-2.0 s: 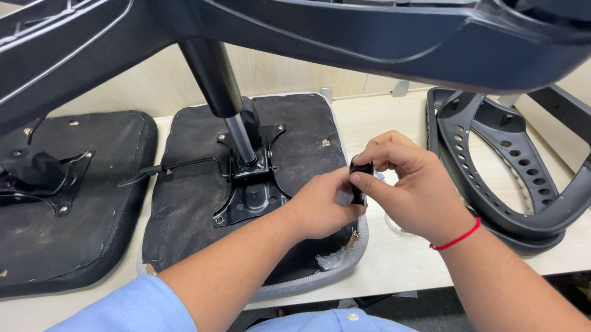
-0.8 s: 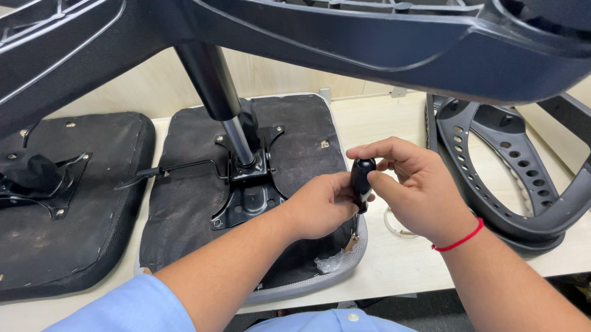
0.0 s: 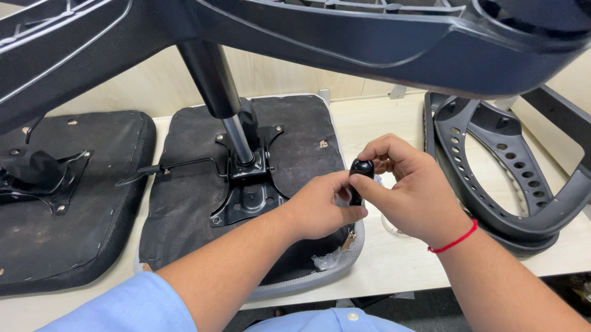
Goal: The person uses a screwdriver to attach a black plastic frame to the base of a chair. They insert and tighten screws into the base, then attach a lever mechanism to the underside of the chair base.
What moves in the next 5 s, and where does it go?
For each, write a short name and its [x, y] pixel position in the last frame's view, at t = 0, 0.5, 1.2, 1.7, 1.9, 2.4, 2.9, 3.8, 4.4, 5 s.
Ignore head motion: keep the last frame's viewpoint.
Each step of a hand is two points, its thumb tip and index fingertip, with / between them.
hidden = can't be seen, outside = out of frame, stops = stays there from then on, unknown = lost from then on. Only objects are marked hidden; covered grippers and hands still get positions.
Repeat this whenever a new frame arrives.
black-handled screwdriver: [358, 186] [358, 187] [364, 187] [361, 186] [359, 186] [357, 182] [323, 176] [285, 212] stops
left hand: [365, 215]/[364, 192] [359, 214]/[360, 194] [362, 213]/[364, 194] [364, 215]/[357, 198] [364, 213]/[361, 197] [365, 210]/[362, 201] [330, 187]/[327, 187] [287, 221]/[292, 223] stops
right hand: [354, 184]/[357, 165] [354, 183]/[353, 162] [359, 182]/[358, 166] [356, 184]/[355, 163] [360, 184]/[355, 161] [371, 178]/[360, 150] [354, 231]/[363, 228] [351, 239]/[355, 235] [349, 235]/[344, 231] [348, 240]/[349, 231]

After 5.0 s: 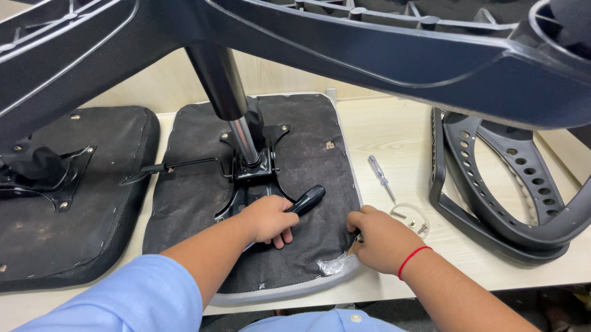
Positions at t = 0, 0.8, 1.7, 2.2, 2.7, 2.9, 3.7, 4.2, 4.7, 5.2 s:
small metal screw: [358, 238] hidden hidden hidden hidden hidden hidden [360, 228] [444, 220] hidden
right hand: [351, 244]/[353, 234] [354, 238]/[351, 236] [353, 238]/[353, 234] [355, 237]/[355, 234] [354, 232]/[368, 243] [358, 238]/[364, 234] [352, 235]/[362, 234] [361, 232]/[363, 231] [444, 226]/[451, 227] [405, 227]/[410, 226]

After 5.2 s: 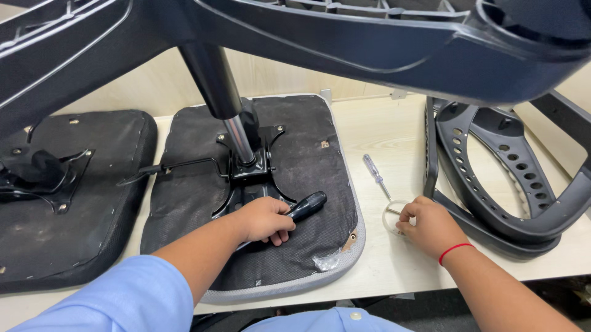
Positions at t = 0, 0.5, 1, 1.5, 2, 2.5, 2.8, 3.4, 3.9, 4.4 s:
black-handled screwdriver: [288, 217] [300, 220] [306, 220] [263, 225] [224, 230] [157, 243] [160, 244] [162, 245] [149, 243] [73, 266]
black star-shaped chair base: [185, 16] [185, 16] [185, 16] [185, 16] [106, 18] [161, 16] [202, 8] stops
left hand: [293, 226]/[291, 230] [305, 232]/[306, 220] [229, 207]/[227, 208] [207, 196]/[209, 195] outside/[6, 63] [10, 53]/[28, 57] [120, 114]/[151, 144] [162, 273]/[181, 261] [162, 274]/[169, 269] [156, 278]/[167, 271]
right hand: [399, 227]/[404, 226] [338, 212]/[345, 189] [337, 200]/[337, 186] [291, 205]/[293, 191] [243, 212]/[251, 195] [167, 229]/[178, 210] [170, 228]/[181, 210] [173, 230]/[182, 212] [157, 230]/[165, 207] [79, 269]/[57, 247]

